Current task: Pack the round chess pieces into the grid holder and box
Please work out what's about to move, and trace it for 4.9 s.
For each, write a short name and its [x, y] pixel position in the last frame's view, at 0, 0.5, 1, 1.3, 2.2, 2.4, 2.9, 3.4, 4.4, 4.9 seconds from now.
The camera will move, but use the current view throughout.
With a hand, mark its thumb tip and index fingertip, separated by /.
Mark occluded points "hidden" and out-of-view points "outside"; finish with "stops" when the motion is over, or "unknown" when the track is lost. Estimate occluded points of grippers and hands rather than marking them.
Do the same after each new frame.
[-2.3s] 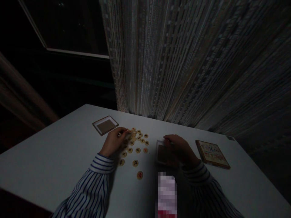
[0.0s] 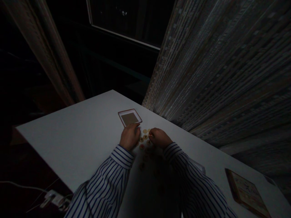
round wooden chess piece with red character: hidden hidden hidden hidden [159, 132] [160, 133] [159, 133] [156, 136] [164, 144] [169, 149]
left hand: [139, 128]/[140, 125] [139, 129]/[140, 125] [140, 130]/[141, 127] [140, 130]/[141, 128] [141, 131]/[142, 129] [141, 131]/[143, 130] [148, 134]/[147, 131] [154, 140]/[154, 135] [162, 147]/[162, 142] [174, 152]/[170, 147]
right hand: [150, 136]/[149, 136] [149, 137]/[149, 137] [161, 136]/[159, 134] [159, 137]/[159, 136] [161, 132]/[159, 132] [162, 132]/[160, 131] [161, 132]/[159, 131] [157, 135]/[155, 135] [166, 142]/[163, 143] [173, 149]/[168, 148]

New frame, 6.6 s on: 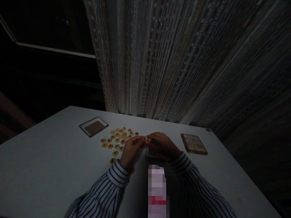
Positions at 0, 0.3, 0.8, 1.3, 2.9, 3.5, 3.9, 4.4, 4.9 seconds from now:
round wooden chess piece with red character: [148, 140] [150, 141] [155, 142] [157, 146] hidden hidden hidden hidden [153, 154]
left hand: [146, 139]/[146, 138] [145, 141]/[145, 140] [145, 151]/[147, 145] [146, 155]/[148, 148] [146, 154]/[150, 152] [146, 155]/[149, 153] [146, 156]/[149, 153] [146, 156]/[149, 153] [142, 146]/[144, 144]
right hand: [148, 144]/[146, 138] [150, 144]/[148, 138] [156, 144]/[153, 141] [157, 148]/[154, 146] [153, 154]/[152, 157] [154, 154]/[152, 157] [154, 153]/[153, 157] [154, 152]/[153, 154] [159, 138]/[155, 138]

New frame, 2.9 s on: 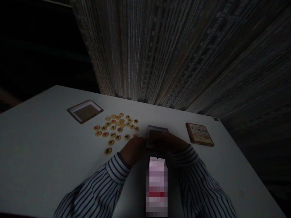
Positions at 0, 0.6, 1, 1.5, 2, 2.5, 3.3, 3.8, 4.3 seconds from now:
left hand: [146, 146]/[151, 143] [146, 147]/[149, 143] [146, 147]/[149, 143] [146, 147]/[149, 143] [142, 137]/[144, 135] [132, 130]/[132, 128] [99, 130]/[101, 128] [87, 129]/[90, 128] [67, 131]/[72, 130]
right hand: [154, 146]/[153, 148] [155, 145]/[153, 148] [156, 144]/[154, 148] [155, 143]/[154, 145] [162, 129]/[157, 128] [161, 128]/[159, 128] [159, 130]/[155, 128] [157, 131]/[154, 127] [152, 133]/[149, 129]

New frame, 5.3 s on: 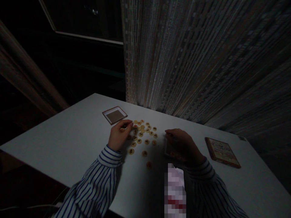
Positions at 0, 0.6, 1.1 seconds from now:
right hand: [168, 135]/[165, 133] [160, 134]/[157, 131] [149, 131]/[146, 132]

